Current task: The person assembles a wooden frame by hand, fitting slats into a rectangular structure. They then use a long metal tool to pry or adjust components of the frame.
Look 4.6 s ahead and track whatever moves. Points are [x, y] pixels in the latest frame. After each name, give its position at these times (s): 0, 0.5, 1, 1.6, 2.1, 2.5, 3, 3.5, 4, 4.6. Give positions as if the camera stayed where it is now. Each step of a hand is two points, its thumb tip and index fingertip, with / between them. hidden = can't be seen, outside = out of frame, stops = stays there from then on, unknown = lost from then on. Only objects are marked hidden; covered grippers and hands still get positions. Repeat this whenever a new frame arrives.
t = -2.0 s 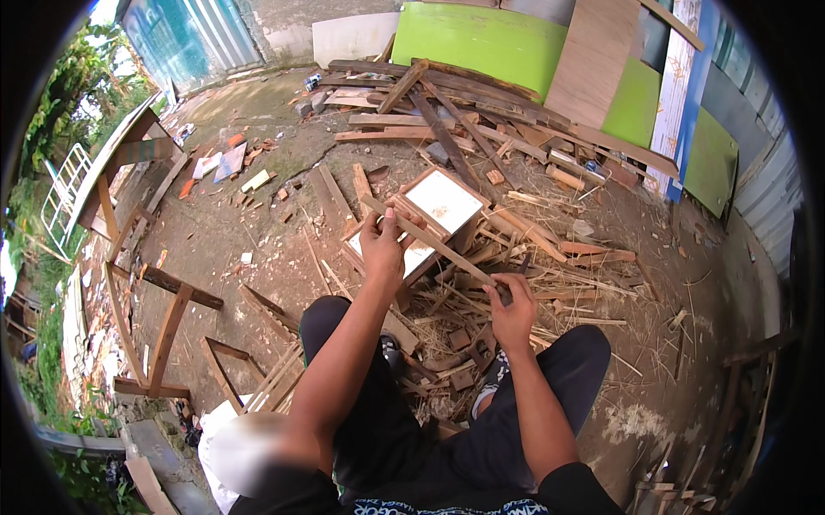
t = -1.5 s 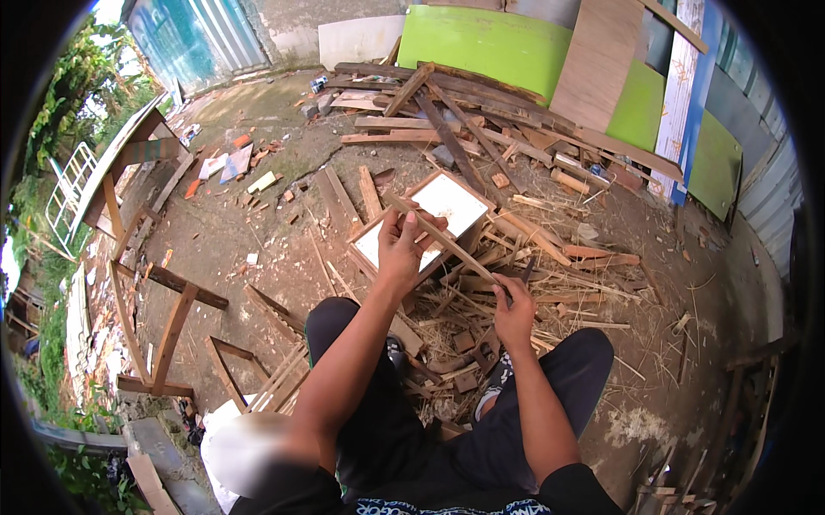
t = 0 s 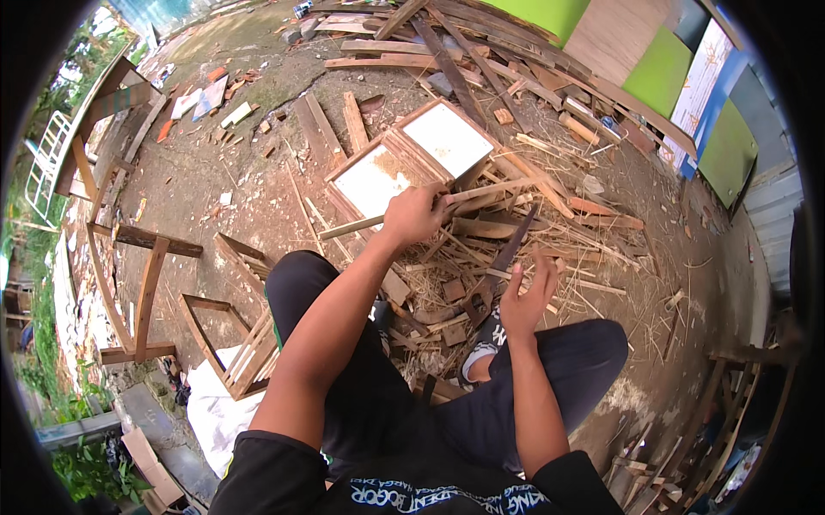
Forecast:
thin wooden slat: [432, 203] [417, 194] [422, 191] [413, 185] [416, 188] stops
hand saw with wooden handle: [500, 265] [505, 260] [503, 265] [500, 268] [544, 254] [501, 202] [466, 220] [471, 245] [469, 255] [463, 219]
left hand: [449, 198]/[444, 196] [431, 183]/[420, 198] [435, 186]/[427, 200] [434, 181]/[426, 191] [435, 175]/[431, 188] [440, 180]/[433, 189] stops
right hand: [519, 266]/[533, 248] [475, 310]/[479, 306] [466, 317]/[475, 307] [457, 322]/[477, 305] [528, 281]/[529, 282] [530, 296]/[514, 311] [493, 289]/[479, 305] [500, 323]/[490, 336] [497, 340]/[488, 360] [488, 296]/[478, 317]

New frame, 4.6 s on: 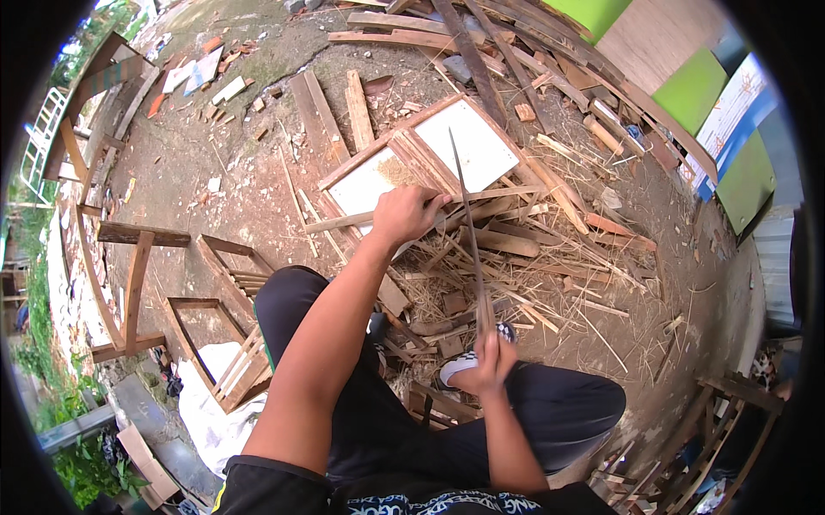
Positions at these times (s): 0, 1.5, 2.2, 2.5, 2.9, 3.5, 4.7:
hand saw with wooden handle: [473, 245] [484, 241] [472, 270] [479, 245] [472, 245] [471, 250] [471, 218]
left hand: [447, 197]/[437, 203] [442, 193]/[430, 203] [445, 205]/[426, 216] [443, 190]/[425, 205] [437, 182]/[423, 206] stops
right hand: [492, 333]/[479, 350] [499, 337]/[483, 349] [485, 365]/[472, 377] [493, 343]/[479, 358] [488, 344]/[474, 357] [486, 352]/[473, 365] [499, 306]/[483, 326]

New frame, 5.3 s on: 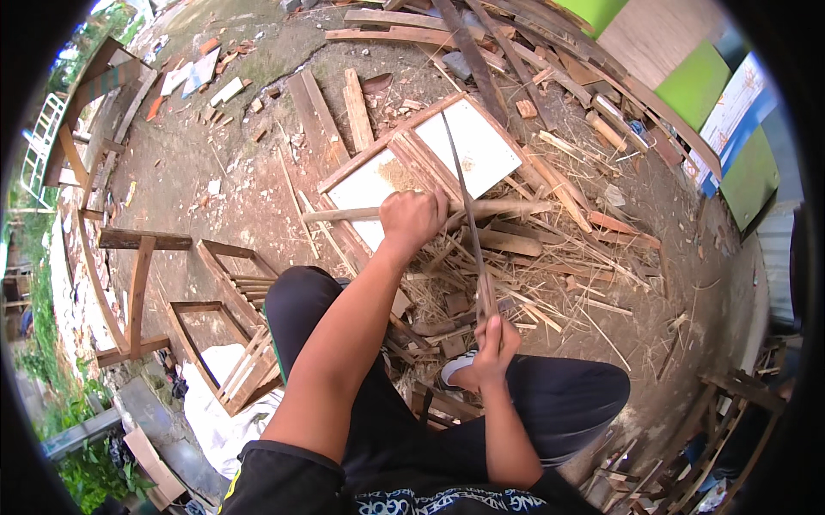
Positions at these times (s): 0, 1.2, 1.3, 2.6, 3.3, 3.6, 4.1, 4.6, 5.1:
thin wooden slat: [425, 210] [426, 200] [426, 200] [428, 210] [426, 192] stops
hand saw with wooden handle: [472, 228] [483, 261] [483, 261] [478, 273] [479, 247] [479, 254] [477, 256] [479, 285] [476, 252]
left hand: [436, 185]/[421, 213] [445, 185]/[428, 203] [447, 186]/[430, 202] [451, 211]/[429, 211] [451, 196]/[431, 194] [450, 194]/[431, 193] [449, 195]/[425, 197] stops
right hand: [494, 318]/[479, 336] [478, 357]/[482, 368] [479, 357]/[482, 367] [478, 363]/[477, 374] [481, 345]/[482, 356] [479, 353]/[481, 362] [475, 351]/[476, 363] [476, 369]/[477, 382] [477, 349]/[477, 361]

